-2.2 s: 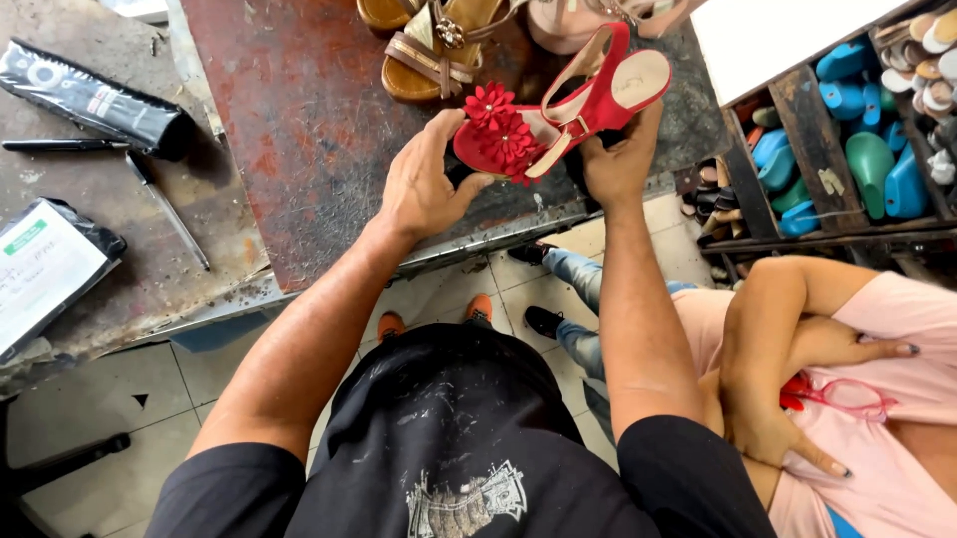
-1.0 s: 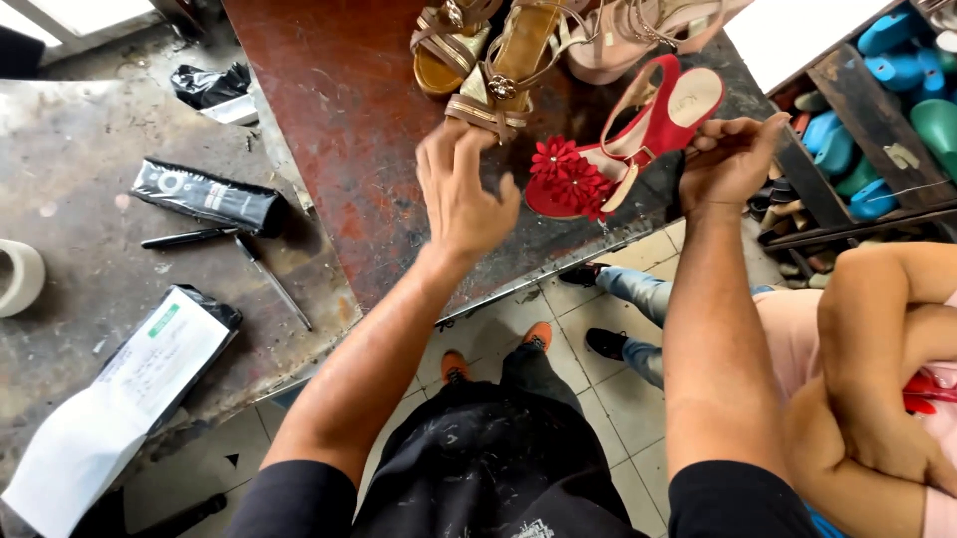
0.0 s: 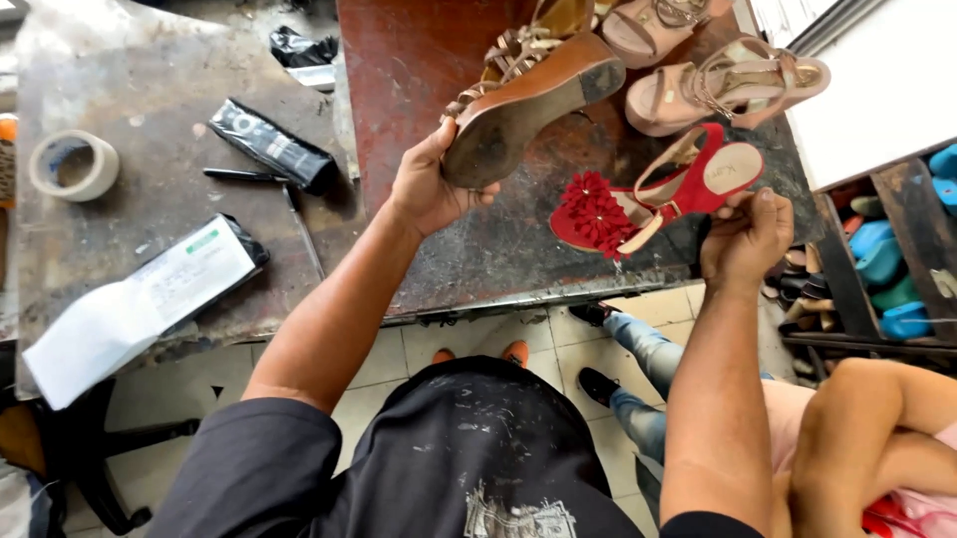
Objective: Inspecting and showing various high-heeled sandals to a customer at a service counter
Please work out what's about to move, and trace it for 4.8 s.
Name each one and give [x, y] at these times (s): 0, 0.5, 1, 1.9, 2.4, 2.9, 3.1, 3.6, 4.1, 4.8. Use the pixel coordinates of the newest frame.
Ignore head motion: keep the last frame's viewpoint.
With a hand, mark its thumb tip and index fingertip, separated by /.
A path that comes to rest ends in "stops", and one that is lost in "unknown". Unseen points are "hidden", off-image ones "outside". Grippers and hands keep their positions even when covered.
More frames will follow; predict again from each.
red flower platform sandal: [652, 194] [651, 195] [678, 187] [673, 193] [666, 215] [659, 221] [662, 220] [665, 225] stops
brown and gold strappy wedge sandal: [531, 102] [572, 120] [545, 142] stops
left hand: [451, 123]/[497, 134] [521, 194]/[540, 151] [575, 212]/[598, 204] [590, 237]/[611, 205] [578, 260]/[568, 183] [585, 255]/[574, 209] [585, 256]/[571, 213] [586, 257]/[574, 208] stops
right hand: [764, 193]/[756, 209] [674, 204]/[706, 170] [779, 213]/[790, 141] [733, 223]/[772, 171] [665, 212]/[711, 188] [670, 210]/[694, 194] [671, 207]/[700, 195] [665, 216]/[714, 196] [650, 221]/[707, 198] [676, 221]/[714, 193]

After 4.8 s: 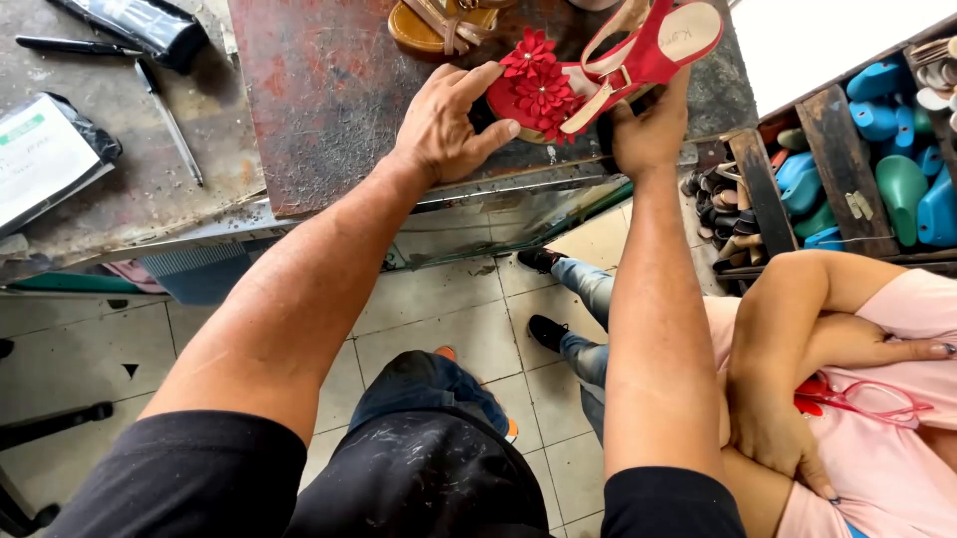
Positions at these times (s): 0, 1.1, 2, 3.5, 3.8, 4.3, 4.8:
red flower platform sandal: [598, 81] [602, 74] [573, 86] stops
pale pink block-heel sandal: [598, 4] [598, 4] [598, 4] outside outside outside outside
left hand: [518, 126]/[500, 68] [512, 128]/[492, 91] [517, 140]/[487, 61] [517, 127]/[481, 79] stops
right hand: [612, 93]/[650, 48] [596, 86]/[650, 45] [647, 102]/[648, 71] [697, 32]/outside [694, 47]/[707, 9] [680, 46]/[705, 3] [660, 34]/outside

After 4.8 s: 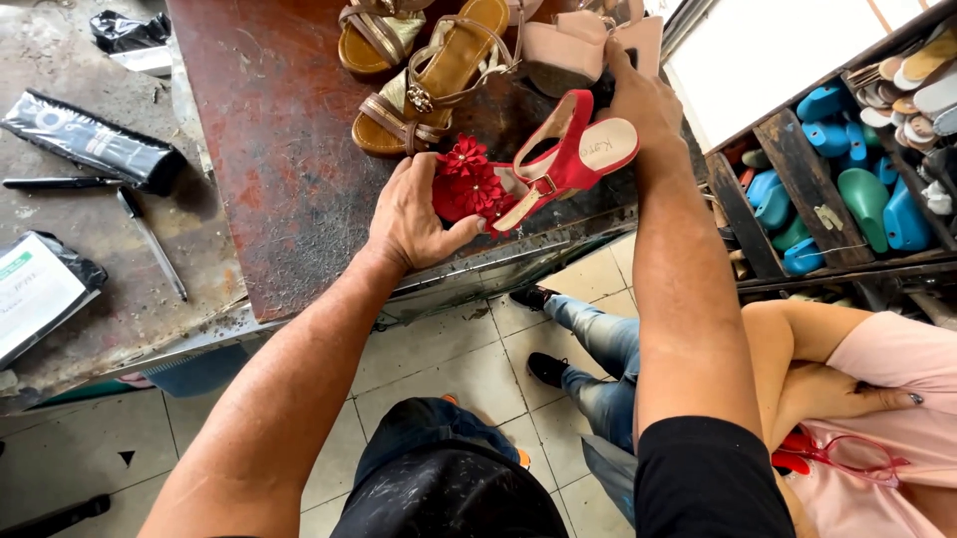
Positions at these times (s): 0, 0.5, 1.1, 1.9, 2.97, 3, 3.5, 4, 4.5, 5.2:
pale pink block-heel sandal: [586, 45] [593, 116] stops
left hand: [480, 219]/[442, 177] [482, 220]/[442, 179] [485, 232]/[445, 162] [483, 239]/[446, 166] [480, 232]/[445, 159] stops
right hand: [604, 114]/[609, 41] [588, 158]/[580, 146] [602, 156]/[614, 182] [601, 169]/[610, 188] [594, 142]/[606, 130] [595, 145]/[607, 131] [597, 131]/[609, 127] [606, 147]/[609, 144] [621, 147]/[636, 129] [535, 248]/[550, 200]

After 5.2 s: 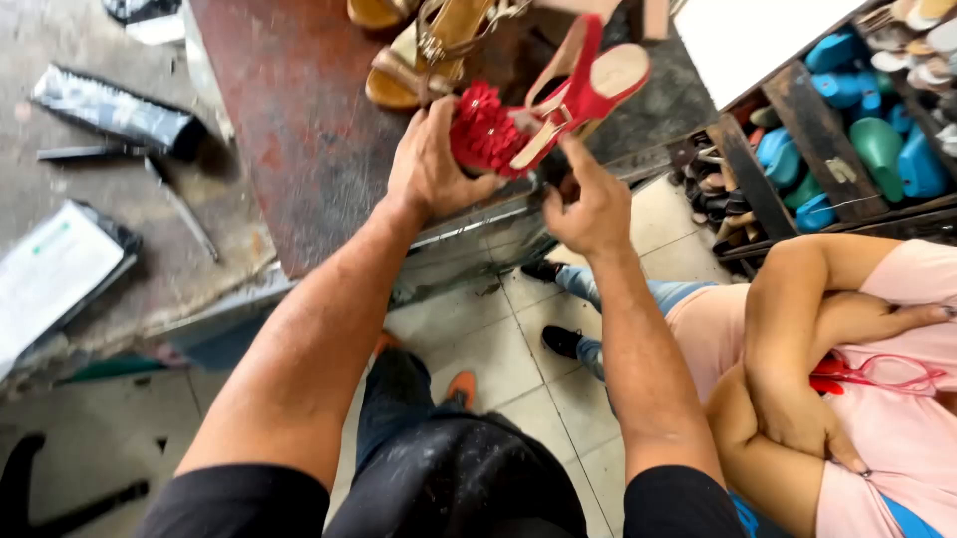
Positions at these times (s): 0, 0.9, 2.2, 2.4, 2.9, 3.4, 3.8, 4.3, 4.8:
red flower platform sandal: [544, 114] [543, 121] [522, 102] [523, 98] [523, 101] [526, 102] [526, 99] [523, 97] [538, 97]
left hand: [498, 175]/[463, 110] [499, 185]/[459, 113] [462, 121]/[450, 103] [463, 119]/[454, 104] [463, 123]/[454, 109] [492, 158]/[462, 115] stops
right hand: [553, 191]/[567, 138] [689, 100]/[666, 82] [536, 203]/[513, 163] [715, 95]/[839, 50] [575, 122]/[588, 102] [570, 200]/[545, 143] [570, 184]/[550, 127] [571, 129]/[593, 102] [578, 126]/[621, 97]

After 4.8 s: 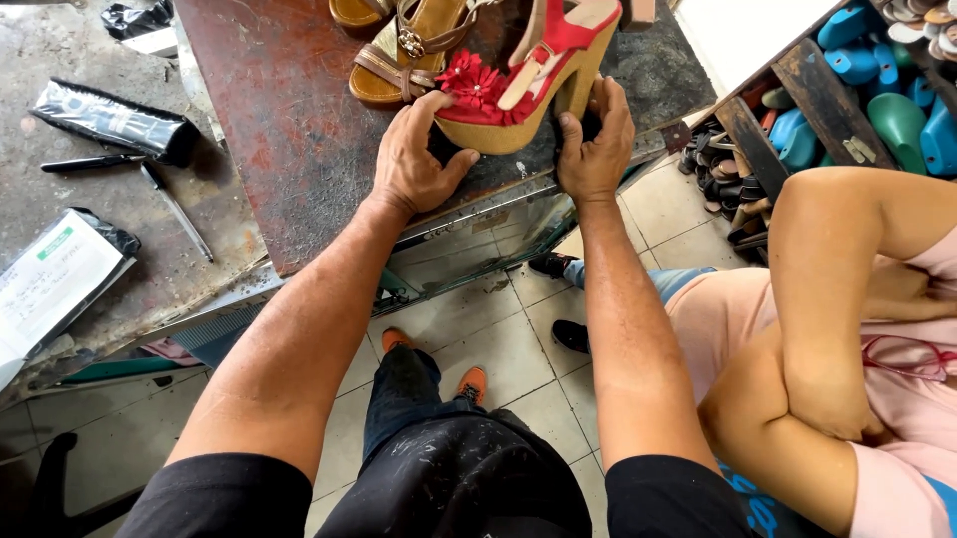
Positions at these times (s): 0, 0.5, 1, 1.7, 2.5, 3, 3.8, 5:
red flower platform sandal: [523, 84] [525, 95] [527, 93] [534, 92] [530, 93] [532, 96] [498, 95] [498, 95]
pale pink block-heel sandal: [637, 10] [637, 10] [637, 10] [637, 10] [637, 10] [637, 10] [637, 10] outside
left hand: [475, 150]/[450, 98] [468, 162]/[434, 90] [471, 163]/[436, 95] [472, 155]/[438, 92] [472, 155]/[439, 93] [483, 157]/[443, 91] [477, 152]/[436, 114] [478, 154]/[441, 107]
right hand: [567, 112]/[610, 80] [553, 128]/[611, 81] [553, 143]/[607, 86] [556, 137]/[589, 103] [555, 132]/[604, 83] [555, 135]/[615, 82] [611, 46]/[635, 4] [643, 4]/outside

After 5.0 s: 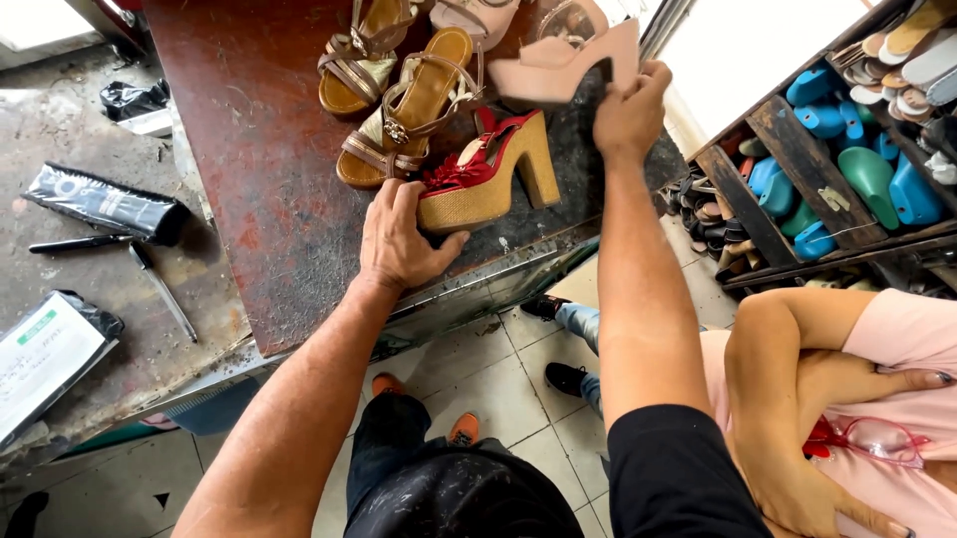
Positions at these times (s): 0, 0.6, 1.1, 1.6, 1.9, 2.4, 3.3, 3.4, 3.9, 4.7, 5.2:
pale pink block-heel sandal: [565, 63] [634, 83] [582, 81] [548, 145] [548, 145] [548, 145] [548, 145] hidden hidden hidden hidden
left hand: [462, 235]/[425, 191] [461, 234]/[424, 194] [463, 233]/[423, 189] [461, 231]/[422, 190] [460, 231]/[422, 187] [456, 229]/[416, 188] [389, 322]/[390, 243] [387, 324]/[387, 246] [375, 324]/[376, 246] stops
right hand: [617, 89]/[640, 72] [649, 114]/[689, 94] [607, 100]/[652, 84] [607, 158]/[611, 125] [550, 210]/[563, 195] [505, 262]/[541, 210] [489, 247]/[536, 212] [488, 248]/[536, 213] [416, 489]/[437, 474] outside outside

